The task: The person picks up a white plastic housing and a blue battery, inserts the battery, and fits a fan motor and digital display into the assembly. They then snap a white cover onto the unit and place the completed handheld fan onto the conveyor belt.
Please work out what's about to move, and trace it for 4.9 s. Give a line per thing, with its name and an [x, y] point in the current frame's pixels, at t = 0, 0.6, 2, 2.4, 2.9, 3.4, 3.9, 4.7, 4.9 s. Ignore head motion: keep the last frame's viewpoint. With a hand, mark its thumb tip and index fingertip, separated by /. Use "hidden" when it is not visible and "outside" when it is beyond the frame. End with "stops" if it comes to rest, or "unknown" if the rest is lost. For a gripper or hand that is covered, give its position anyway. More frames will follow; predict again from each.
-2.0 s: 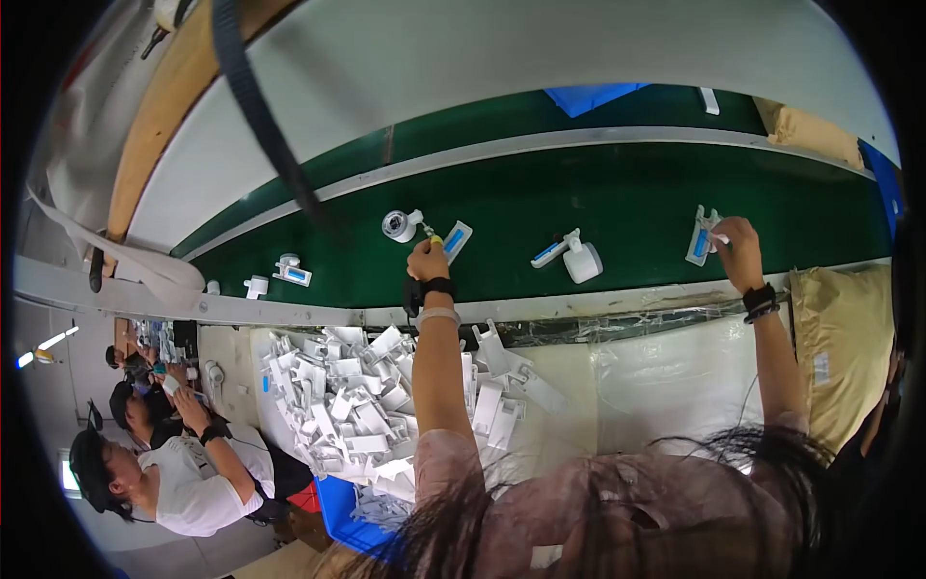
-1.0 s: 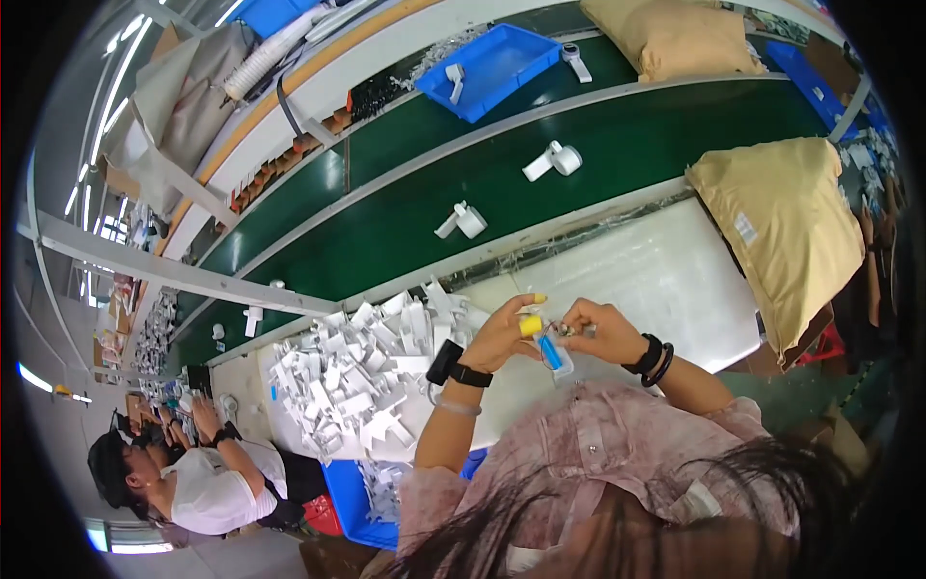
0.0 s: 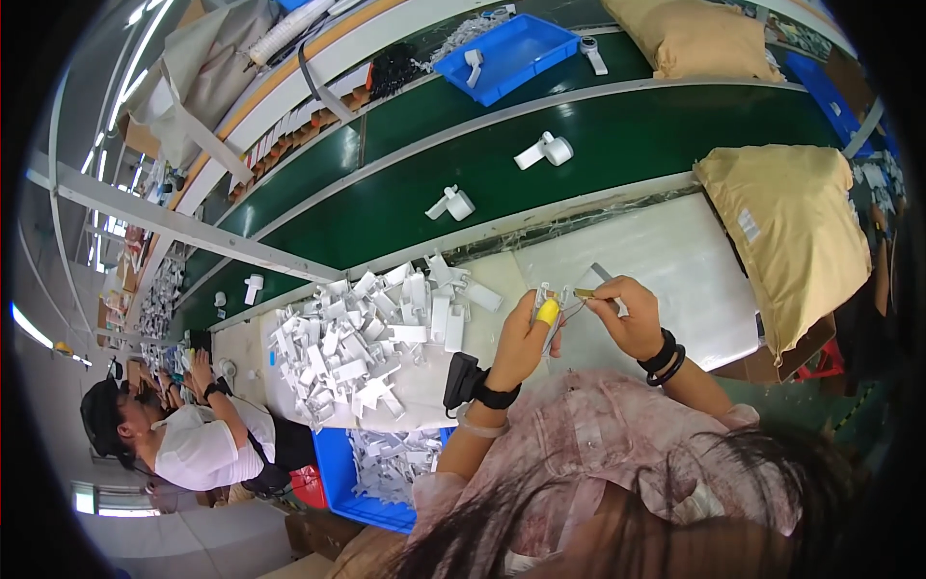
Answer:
white fan handle housing with blue battery: [547, 311] [558, 329] [559, 332] [558, 333] [560, 334] [562, 333] [564, 334] stops
small display circuit board: [583, 294] [568, 328] [561, 335] [561, 337] [563, 339] [565, 336] [566, 337] [572, 344] [573, 346]
left hand: [549, 315]/[559, 303] [564, 343]/[568, 314] [562, 342]/[566, 328] [562, 341]/[565, 331] [563, 344]/[566, 329] [566, 344]/[568, 328] [572, 341]/[571, 331] [572, 344]/[576, 340] [568, 343]/[573, 339]
right hand: [590, 306]/[596, 301] [582, 334]/[583, 328] [577, 336]/[577, 330] [578, 340]/[576, 332] [578, 340]/[580, 335] [579, 339]/[581, 332] [580, 343]/[583, 336] stops

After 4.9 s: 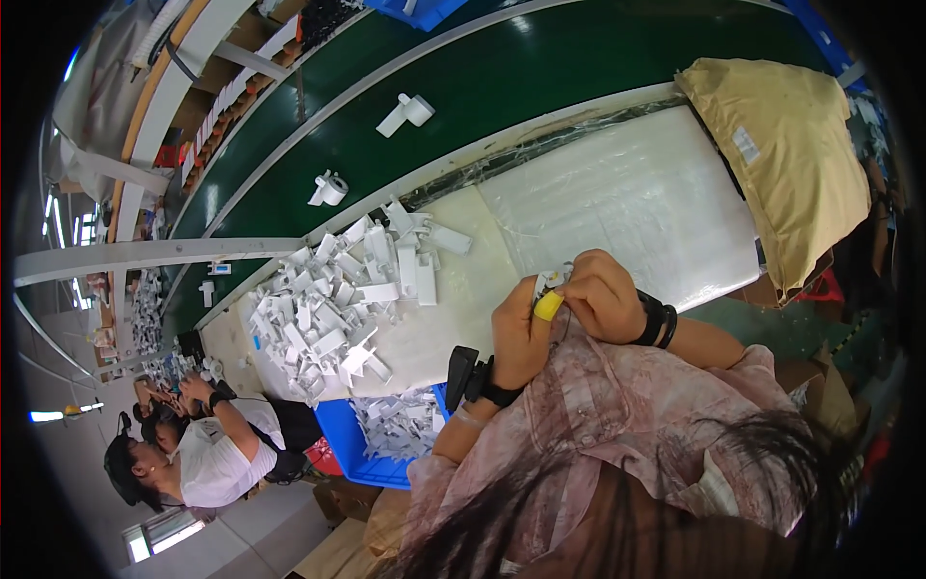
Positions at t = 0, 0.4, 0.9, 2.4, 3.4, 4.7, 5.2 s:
white fan handle housing with blue battery: [548, 288] [552, 296] [557, 302] [563, 296] [562, 294] [536, 301] [540, 318]
round white fan head: hidden hidden hidden hidden hidden [602, 248] [541, 238]
small display circuit board: [556, 296] [559, 299] [565, 308] hidden hidden [537, 272] [541, 295]
left hand: [549, 293]/[555, 286] [567, 305]/[566, 283] [575, 320]/[562, 285] [565, 308]/[566, 286] [560, 304]/[563, 290] [523, 282]/[532, 257] [522, 294]/[549, 286]
right hand: [561, 297]/[566, 290] [574, 305]/[574, 301] [579, 309]/[578, 308] [584, 307]/[581, 303] [576, 307]/[575, 303] [620, 254]/[578, 203] [527, 267]/[526, 228]

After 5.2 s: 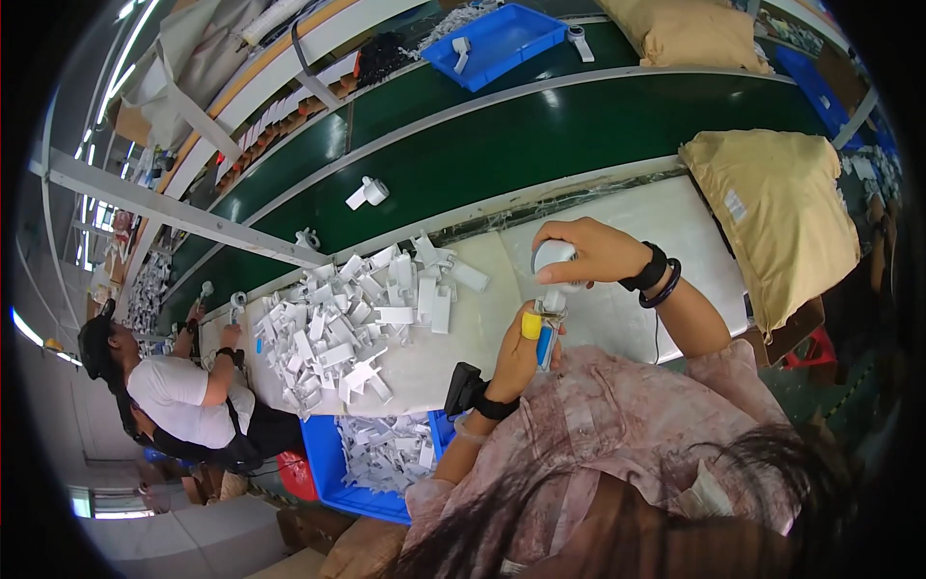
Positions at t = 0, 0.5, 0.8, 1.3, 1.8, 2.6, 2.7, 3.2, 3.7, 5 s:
white fan handle housing with blue battery: [547, 337] [550, 345] [532, 327] [517, 316] [518, 318] [502, 320] [506, 318] [513, 320] stops
round white fan head: [556, 262] [542, 285] [505, 267] [470, 268] [470, 274] [446, 283] [453, 282] [458, 283] [468, 283] [460, 284]
small display circuit board: [550, 317] [550, 318] [532, 310] [503, 299] [505, 300] [486, 305] [491, 305] [496, 307] stops
left hand: [534, 311]/[556, 311] [532, 293]/[554, 287] [518, 279]/[518, 265] [482, 277]/[484, 267] [484, 282]/[483, 269] [464, 288]/[458, 276] [468, 289]/[464, 276] [471, 289]/[474, 278] [482, 289]/[482, 279] [474, 290]/[476, 279]
right hand: [543, 281]/[543, 256] [507, 276]/[540, 274] [514, 260]/[518, 246] [535, 315]/[536, 306] [535, 321]/[527, 312] [531, 340]/[524, 316] [533, 336]/[526, 313] [546, 322]/[543, 313] [539, 325]/[532, 311] [555, 323]/[538, 319]

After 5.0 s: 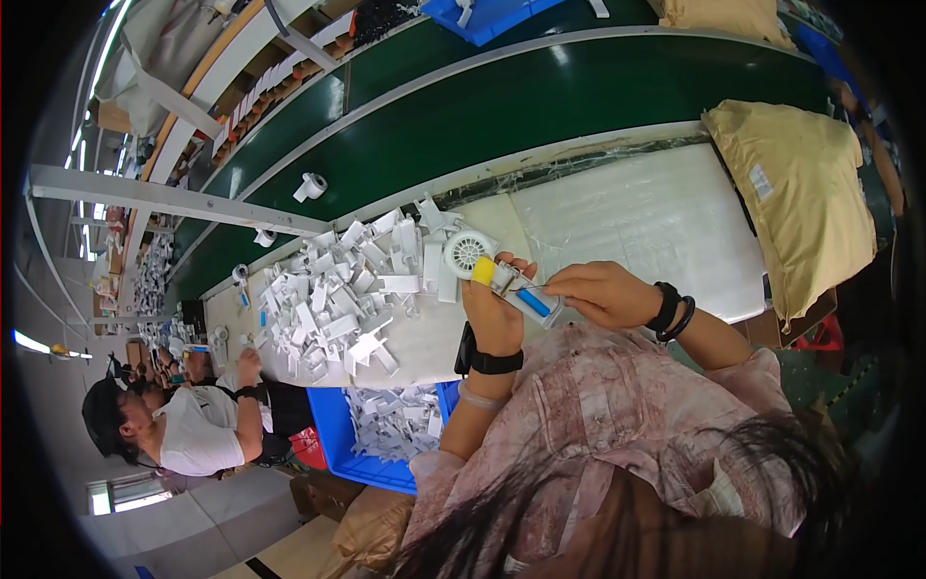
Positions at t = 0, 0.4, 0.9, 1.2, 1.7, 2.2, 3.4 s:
right hand: [570, 300]/[552, 295] [563, 314]/[555, 309] [555, 315]/[557, 312] [560, 323]/[553, 318] [564, 332]/[540, 318] [560, 325]/[551, 281] [549, 320]/[531, 263]

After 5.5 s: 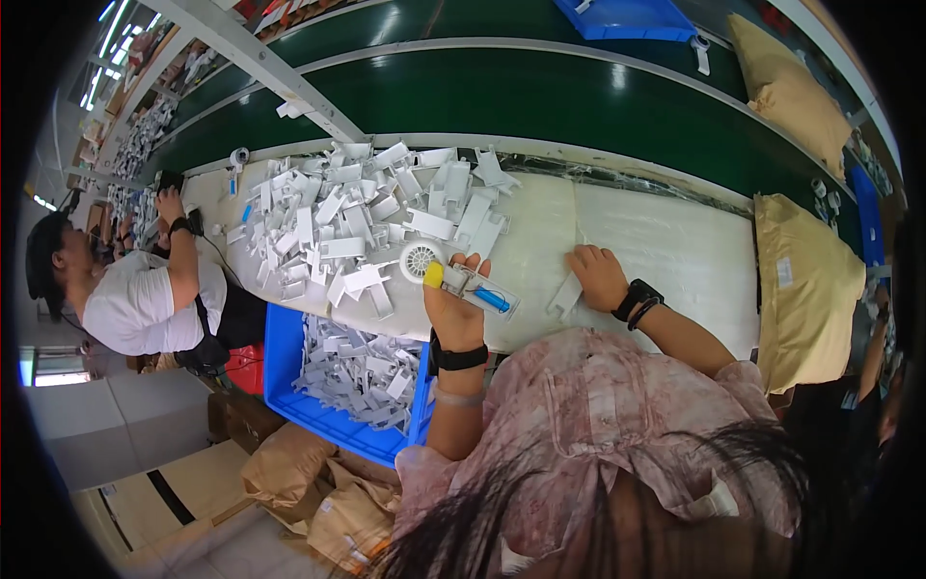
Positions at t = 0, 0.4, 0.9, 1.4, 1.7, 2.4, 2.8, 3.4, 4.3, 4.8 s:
white fan handle housing with blue battery: [485, 294] [498, 296] [518, 290] [523, 291] [528, 291] [554, 288] [567, 289] [556, 280] [520, 153] [508, 122]
round white fan head: [422, 261] [435, 258] [455, 249] [470, 248] [478, 245] [500, 227] [511, 224] [499, 217] [534, 98] [525, 95]
small display circuit board: [463, 282] [475, 282] [492, 273] hidden hidden hidden hidden hidden hidden hidden
white plastic handle cover: [566, 294] [573, 309] [552, 283] [536, 284] [538, 283] [558, 283] [570, 285] [560, 276] [520, 153] [508, 122]
left hand: [426, 268]/[446, 256] [438, 263]/[458, 253] [465, 254]/[465, 239] [488, 252]/[477, 234] [496, 250]/[483, 234] [525, 248]/[503, 222] [538, 248]/[515, 222] [524, 238]/[518, 208] [521, 117]/[510, 90] [492, 151]/[491, 134]
right hand: [587, 277]/[575, 258] [590, 305]/[573, 292] [556, 312]/[555, 276] [540, 313]/[544, 279] [540, 313]/[545, 275] [559, 285]/[538, 290] [564, 287]/[545, 291] [567, 321]/[555, 307] [675, 230]/[675, 224] [773, 191]/[773, 194]

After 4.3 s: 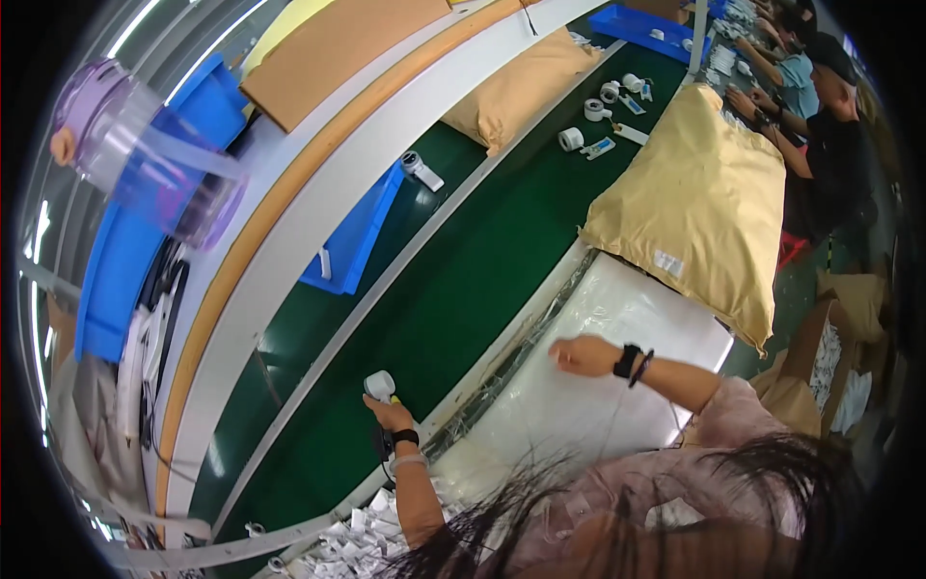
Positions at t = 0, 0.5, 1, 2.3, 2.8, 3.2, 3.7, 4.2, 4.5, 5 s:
white fan handle housing with blue battery: [413, 468] [386, 429] [362, 447] stops
round white fan head: [379, 385] [372, 397] [348, 416] stops
white plastic handle cover: [413, 467] [386, 429] [362, 447] stops
white fan handle housing with blue battery: [599, 148] [596, 150] [557, 188] outside outside outside outside outside outside outside
round white fan head: [572, 139] [572, 139] hidden hidden [537, 557] [529, 552] stops
small display circuit board: hidden hidden hidden [524, 502] [521, 525] [529, 532] [532, 531] [532, 531] [537, 530] [542, 529]
left hand: [390, 405]/[362, 398] [403, 449]/[389, 443] [445, 445]/[440, 436] [519, 522]/[511, 504] [518, 529]/[504, 508] [536, 536]/[521, 513] [539, 536]/[525, 515] [539, 536]/[530, 518] [547, 531]/[531, 516] [547, 529]/[535, 515]
right hand: [557, 366]/[553, 358] [580, 171]/[583, 170] [554, 177]/[556, 176] [537, 498]/[530, 498] [536, 517]/[528, 519] [545, 522]/[539, 528] [547, 523]/[542, 528] [546, 522]/[541, 527] [549, 522]/[544, 526] [552, 524]/[548, 526]

